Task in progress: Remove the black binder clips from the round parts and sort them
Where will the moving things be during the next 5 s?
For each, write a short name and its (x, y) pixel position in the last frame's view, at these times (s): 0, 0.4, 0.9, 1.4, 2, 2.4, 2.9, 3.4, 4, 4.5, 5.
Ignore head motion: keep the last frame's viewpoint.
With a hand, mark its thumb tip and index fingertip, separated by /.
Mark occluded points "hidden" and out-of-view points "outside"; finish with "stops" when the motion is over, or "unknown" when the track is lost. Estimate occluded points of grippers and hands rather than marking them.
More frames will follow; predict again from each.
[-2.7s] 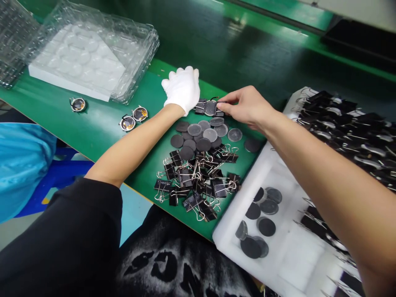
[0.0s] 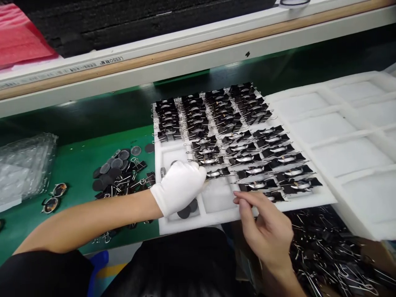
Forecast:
round metal watch case: (59, 190) (59, 190) (62, 184) (65, 177) (136, 186) (142, 184) (149, 182) (140, 182) (146, 183) (154, 159) (160, 156)
dark round plastic cover: hidden hidden hidden hidden (148, 184) (151, 182) (155, 181) (147, 182) (153, 185) (159, 160) (166, 156)
black binder clip: hidden hidden hidden hidden hidden hidden hidden (142, 172) (141, 180) (147, 168) (163, 168)
left hand: (203, 180)/(191, 179) (182, 175)/(174, 173) (72, 186)/(67, 174) (83, 183)/(68, 162) (151, 192)/(149, 157) (146, 195)/(153, 177) (137, 161)/(127, 166) (137, 185)/(123, 189) (140, 192)/(114, 192) (143, 182)/(123, 189) (139, 183)/(137, 184)
right hand: (239, 203)/(233, 195) (211, 192)/(207, 180) unknown

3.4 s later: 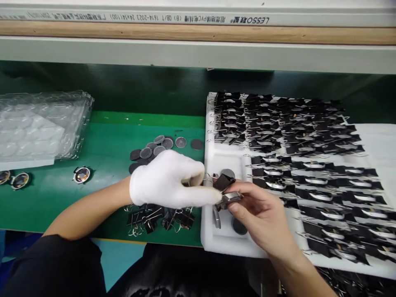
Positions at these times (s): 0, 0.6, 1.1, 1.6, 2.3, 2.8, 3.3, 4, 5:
round metal watch case: (231, 199) (233, 200) (237, 169) (253, 170) (245, 195) (217, 214) (235, 189) (237, 188) (275, 214)
dark round plastic cover: (231, 198) (235, 201) (239, 170) (255, 170) (246, 192) (219, 211) (239, 186) (238, 189) hidden
black binder clip: (223, 181) (216, 189) (222, 176) (245, 182) (246, 211) hidden hidden (255, 194) (289, 213)
black binder clip: hidden hidden hidden hidden (193, 184) (209, 188) (210, 172) (219, 182) (247, 208)
left hand: (216, 196)/(190, 192) (209, 202)/(177, 192) (213, 190)/(187, 191) (206, 189)/(193, 185) (195, 180)/(188, 182) (207, 203)/(194, 181) (202, 179)/(181, 179) (210, 188)/(201, 187) (262, 216)/(241, 215)
right hand: (224, 202)/(226, 194) (232, 200)/(231, 195) (244, 165)/(227, 159) (259, 166)/(245, 166) (248, 190)/(240, 188) (212, 211)/(205, 203) (234, 191)/(230, 180) (233, 190)/(228, 184) (262, 217)/(257, 227)

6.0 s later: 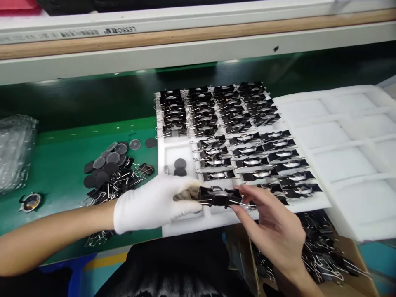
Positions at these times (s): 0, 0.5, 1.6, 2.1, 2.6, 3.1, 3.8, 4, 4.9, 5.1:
round metal watch case: (219, 197) (230, 187) hidden hidden hidden hidden hidden hidden hidden hidden
round metal watch case: (31, 202) (31, 202) (23, 210) (65, 185) (135, 190) (149, 176) (142, 186) (143, 188) (160, 171) (167, 162)
dark round plastic cover: hidden hidden hidden (170, 194) (142, 185) (157, 173) (152, 186) (154, 188) (167, 169) (174, 161)
black binder clip: (234, 197) (240, 185) hidden hidden hidden hidden hidden hidden hidden hidden
black binder clip: (205, 196) (220, 189) hidden hidden hidden hidden hidden hidden hidden hidden
black binder clip: hidden hidden hidden hidden hidden (138, 174) (148, 177) (149, 178) (156, 173) (173, 147)
left hand: (201, 202)/(206, 190) (216, 195)/(202, 191) (49, 207)/(41, 194) (88, 185)/(73, 157) (150, 192)/(155, 162) (138, 175)/(132, 170) (139, 175)/(133, 182) (147, 196)/(126, 189) (138, 174)/(137, 182) (144, 197)/(144, 178)
right hand: (234, 206)/(245, 182) (238, 191)/(261, 186) unknown

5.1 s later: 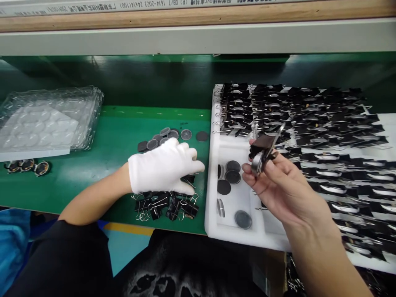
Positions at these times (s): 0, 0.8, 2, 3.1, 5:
round metal watch case: (259, 162) (233, 178) (245, 165) (310, 233) hidden
dark round plastic cover: (261, 163) (234, 181) (246, 165) hidden hidden
black binder clip: (264, 146) (249, 175) (263, 160) (329, 237) hidden
black binder clip: hidden (226, 164) (226, 169) (292, 231) hidden
left hand: (195, 188)/(196, 169) (217, 177)/(206, 174) (218, 183)/(190, 183) (306, 244)/(284, 229) (56, 176)/(46, 175)
right hand: (261, 161)/(257, 147) (229, 183)/(235, 170) (240, 167)/(247, 159) (304, 235)/(370, 255) unknown

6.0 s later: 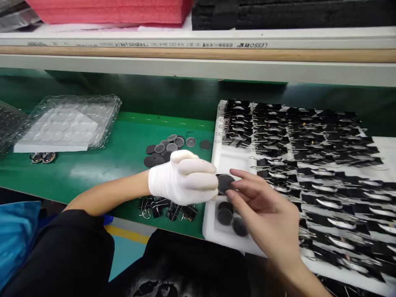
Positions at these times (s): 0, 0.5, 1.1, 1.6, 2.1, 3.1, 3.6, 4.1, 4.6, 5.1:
round metal watch case: (195, 175) (225, 171) (228, 174) (223, 184) (224, 193) (235, 163) (247, 161) (224, 173) (222, 181) (239, 162)
dark round plastic cover: (225, 183) (226, 171) (228, 175) (224, 185) (224, 196) (235, 163) (249, 162) (224, 173) (222, 184) (239, 161)
black binder clip: hidden hidden (210, 154) (216, 172) (216, 178) (216, 163) (246, 147) (238, 166) (232, 176) (256, 159)
black binder clip: hidden hidden hidden hidden hidden hidden hidden (213, 156) (214, 172) (221, 164)
left hand: (210, 190)/(209, 193) (192, 208)/(183, 190) (202, 149)/(189, 157) (210, 188)/(182, 176) (202, 189)/(182, 180) (208, 173)/(183, 175) (204, 202)/(194, 186) (204, 148)/(193, 163) (206, 185)/(181, 176) (211, 176)/(188, 178)
right hand: (230, 192)/(231, 181) (224, 171)/(225, 163) (225, 173)/(227, 164) (214, 190)/(216, 180) (214, 199)/(217, 188) (228, 164)/(230, 152) (241, 159)/(246, 151) (225, 171)/(228, 162) (216, 186)/(218, 171) (236, 161)/(242, 162)

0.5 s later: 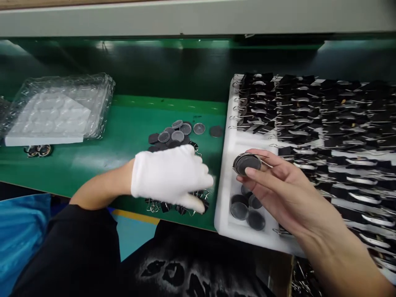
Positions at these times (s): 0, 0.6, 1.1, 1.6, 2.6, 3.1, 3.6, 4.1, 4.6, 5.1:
round metal watch case: (247, 165) (254, 171) (249, 184) (252, 197) (264, 156) (283, 154) (247, 168) (246, 179) (270, 155) (270, 166)
dark round plastic cover: (248, 165) (256, 173) (250, 186) (253, 201) (265, 156) (285, 155) (247, 169) (247, 183) (270, 154) (270, 170)
black binder clip: hidden (228, 144) (237, 167) (238, 175) (238, 156) (283, 135) (269, 160) (261, 173) (296, 151) (303, 164)
black binder clip: hidden hidden hidden hidden hidden hidden (234, 148) (234, 167) (243, 157) (245, 168)
left hand: (204, 205)/(192, 185) (217, 138)/(200, 148) (228, 186)/(194, 172) (219, 187)/(194, 177) (227, 169)/(194, 171) (219, 199)/(205, 180) (223, 137)/(206, 156) (223, 182)/(192, 171) (231, 173)/(201, 174) (238, 165)/(221, 182)
right hand: (247, 166)/(246, 155) (251, 170)/(253, 158) (236, 190)/(239, 178) (238, 203)/(244, 191) (254, 158)/(256, 142) (275, 152)/(279, 140) (251, 168)/(251, 153) (239, 186)/(240, 166) (266, 153)/(271, 153) (259, 173)/(278, 161)

